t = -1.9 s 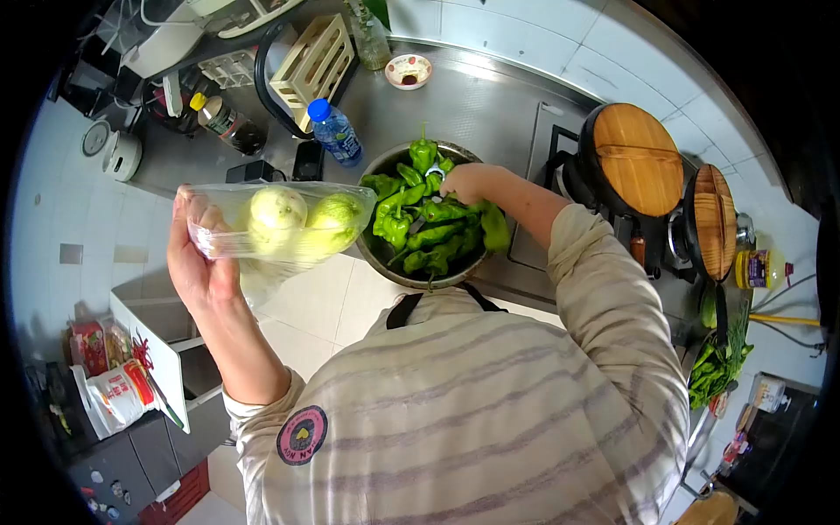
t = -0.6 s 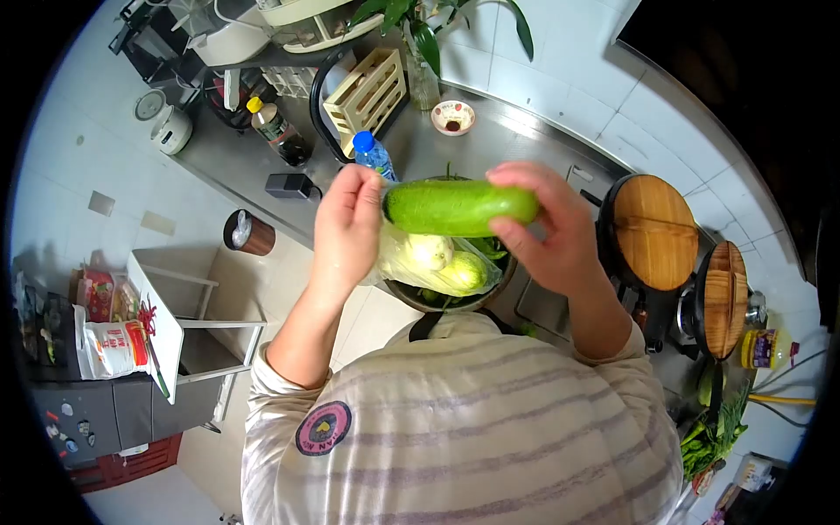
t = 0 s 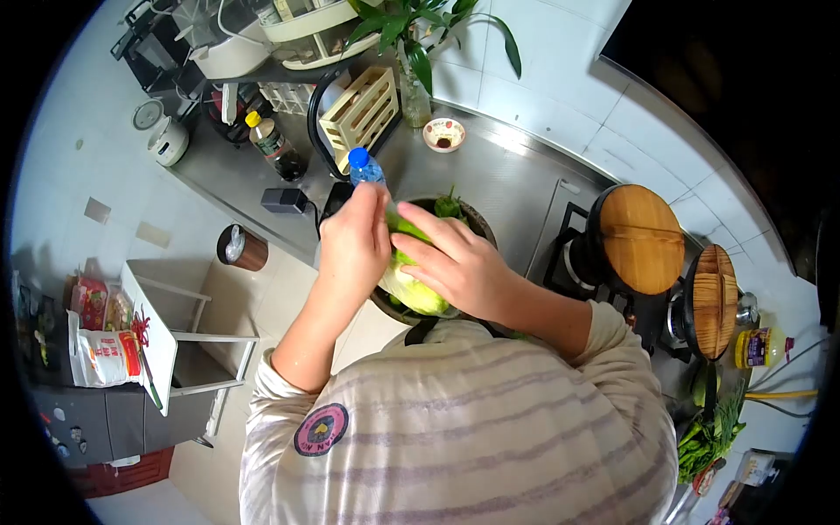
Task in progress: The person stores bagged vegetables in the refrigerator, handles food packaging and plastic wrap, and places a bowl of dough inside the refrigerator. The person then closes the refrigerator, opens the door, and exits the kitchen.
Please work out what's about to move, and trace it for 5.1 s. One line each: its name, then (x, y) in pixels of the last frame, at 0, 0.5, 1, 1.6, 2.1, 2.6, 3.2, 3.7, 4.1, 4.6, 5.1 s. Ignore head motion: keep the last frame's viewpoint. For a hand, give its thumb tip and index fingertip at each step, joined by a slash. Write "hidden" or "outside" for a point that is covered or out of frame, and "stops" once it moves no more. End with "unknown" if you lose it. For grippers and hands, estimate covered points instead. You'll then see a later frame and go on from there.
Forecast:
clear plastic bag of pale gourds: (415, 282) (434, 256) (523, 156) (517, 168) (534, 155) (514, 161) (258, 304) (245, 311) (218, 366) (235, 439) (166, 507)
green cucumber: (404, 230) (420, 215) (490, 112) (485, 155) (496, 143) (405, 162) (203, 237) (175, 295) (161, 336) (207, 417) (151, 503)
left hand: (382, 203)/(381, 197) (373, 166)/(376, 168) (460, 83)/(462, 87) (473, 120)/(471, 122) (488, 110)/(488, 117) (382, 0)/outside (76, 229)/(89, 193) (81, 254)/(86, 227) (101, 330)/(107, 316) (193, 490)/(195, 481) outside
right hand: (413, 274)/(403, 239) (482, 241)/(482, 242) (591, 138)/(581, 147) (563, 142)/(567, 151) (591, 130)/(585, 138) (640, 79)/(617, 86) (506, 352)/(496, 333) (519, 349)/(514, 334) (398, 289)/(391, 288) (276, 393)/(258, 411) (173, 485)/(171, 480)

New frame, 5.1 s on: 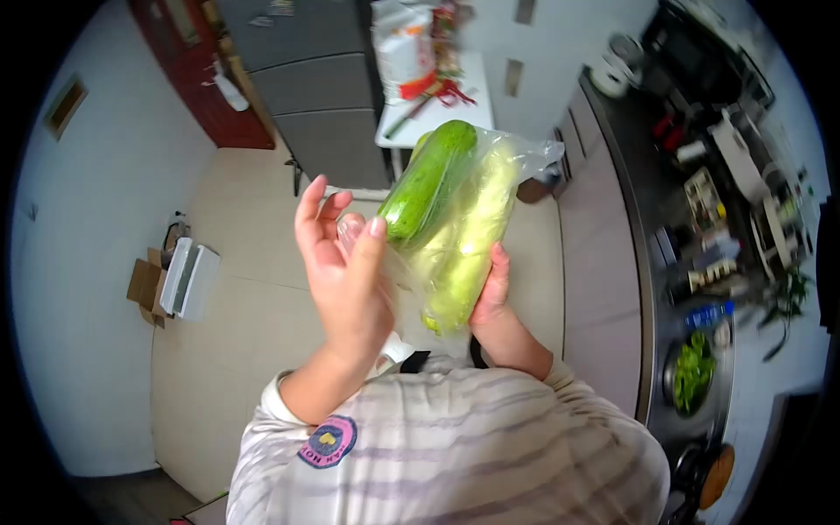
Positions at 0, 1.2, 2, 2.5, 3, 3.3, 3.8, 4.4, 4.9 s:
clear plastic bag of pale gourds: (453, 230) (183, 120) (190, 92) (194, 58) outside outside outside outside outside
green cucumber: (427, 181) (171, 127) (183, 93) (187, 62) outside hidden hidden hidden hidden
gray refrigerator door: (289, 29) (289, 29) (304, 6) outside stops
left hand: (372, 223)/(312, 183) (164, 137)/(183, 123) (174, 103)/(191, 97) (181, 76)/(199, 71) outside outside outside outside unknown
right hand: (500, 242)/(453, 218) (187, 69)/(186, 63) (196, 81)/(200, 77) (173, 86)/(201, 59) outside outside outside outside unknown

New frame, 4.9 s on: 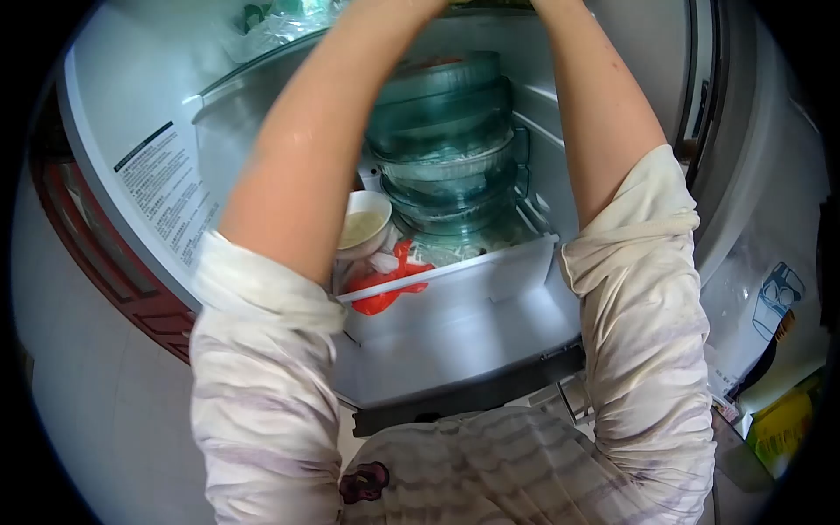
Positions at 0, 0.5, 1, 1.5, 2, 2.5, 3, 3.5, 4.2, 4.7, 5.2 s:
gray refrigerator door: (768, 269) (768, 269) (768, 269) (768, 269) (768, 343) (769, 332) stops
white refrigerator drawer: (453, 289) (453, 289) (453, 289) (453, 289) (453, 289) (453, 289) (425, 321) (432, 401) (468, 402) (449, 397) (449, 397)
white printed food pouch: hidden hidden hidden hidden hidden hidden hidden (466, 319) (481, 332) (470, 304) (314, 247)
red plastic bag: (387, 282) (387, 282) (387, 282) (387, 282) (387, 282) (387, 282) (387, 282) (387, 282) (387, 282) (387, 282) (388, 353)

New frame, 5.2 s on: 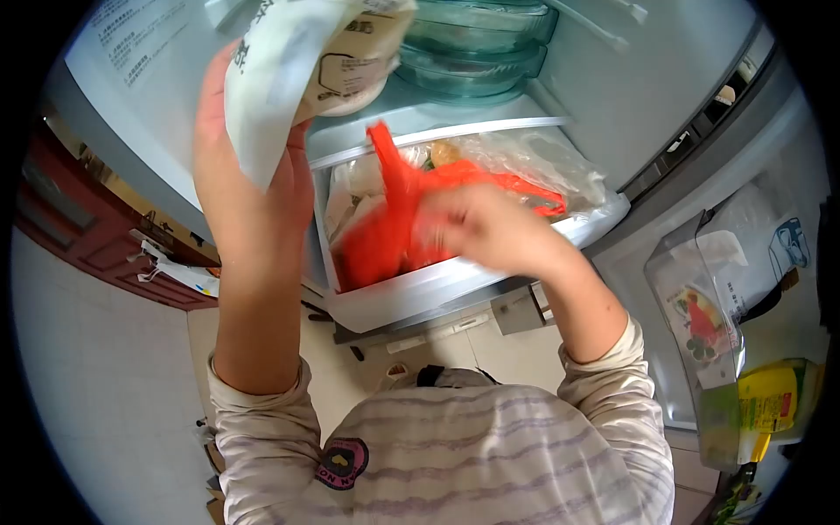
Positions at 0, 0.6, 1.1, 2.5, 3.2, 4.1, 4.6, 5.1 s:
white refrigerator drawer: (472, 278) (472, 278) (472, 278) (471, 266) (430, 281) (442, 275) (458, 254) (440, 169)
white printed food pouch: (315, 66) (261, 91) (243, 141) (508, 343) (517, 340) (515, 344) (531, 309) (486, 163)
red plastic bag: (400, 217) (555, 91) (516, 123) (450, 219) (498, 183) (498, 183) (472, 210) (451, 118)
white plastic bag with green print: (352, 194) (352, 194) (352, 194) (352, 194) (361, 215) (368, 203) stops
left hand: (271, 65)/(271, 36) (230, 112)/(228, 64) (260, 109)/(279, 55) (466, 313)/(474, 309) (464, 322)/(470, 314) (472, 320)/(478, 316) (494, 282)/(504, 276) (459, 155)/(466, 146)
right hand: (441, 227)/(432, 214) (692, 44)/(679, 25) (539, 34)/(516, 4) (448, 236)/(464, 215) (393, 222)/(376, 190) (406, 224)/(395, 206) (478, 192)/(465, 174) (534, 313)/(522, 293)

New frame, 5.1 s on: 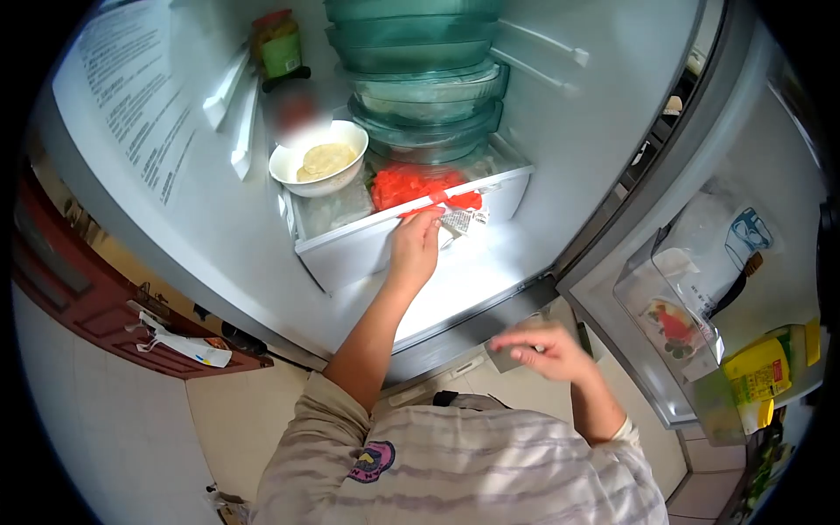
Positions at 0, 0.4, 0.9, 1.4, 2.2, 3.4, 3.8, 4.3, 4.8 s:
gray refrigerator door: (728, 262) (712, 291) (717, 258) (666, 440) hidden hidden hidden hidden hidden
white printed food pouch: (459, 223) (458, 267) (498, 431) outside hidden hidden hidden hidden hidden
left hand: (435, 222)/(440, 213) (443, 253)/(454, 246) (495, 429)/(510, 418) outside unknown
right hand: (519, 350)/(506, 335) (644, 380)/(638, 371) (657, 382)/(655, 372) outside/(538, 521) unknown

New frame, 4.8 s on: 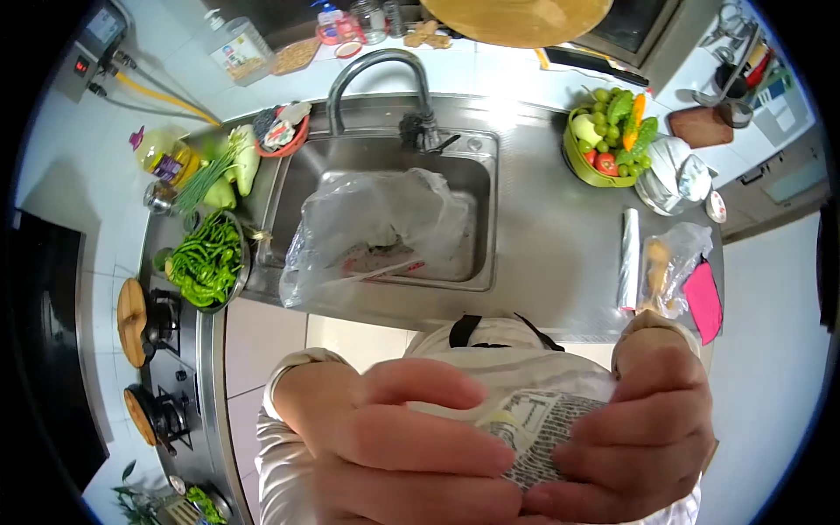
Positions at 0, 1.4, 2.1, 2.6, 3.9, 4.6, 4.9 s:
white printed food pouch: (535, 433) (440, 319) (405, 372) (329, 251) (329, 179) (395, 195) (419, 152)
left hand: (489, 489)/(508, 494) (421, 326)/(425, 305) (372, 451)/(368, 456) (290, 270)/(288, 267) (284, 187)/(294, 196) (360, 214)/(358, 186) (202, 192)/(201, 177)
right hand: (530, 474)/(526, 494) (486, 328)/(482, 273) (405, 437)/(402, 466) (341, 274)/(349, 310) (329, 209)/(326, 201) (400, 227)/(384, 204) (411, 168)/(413, 149)

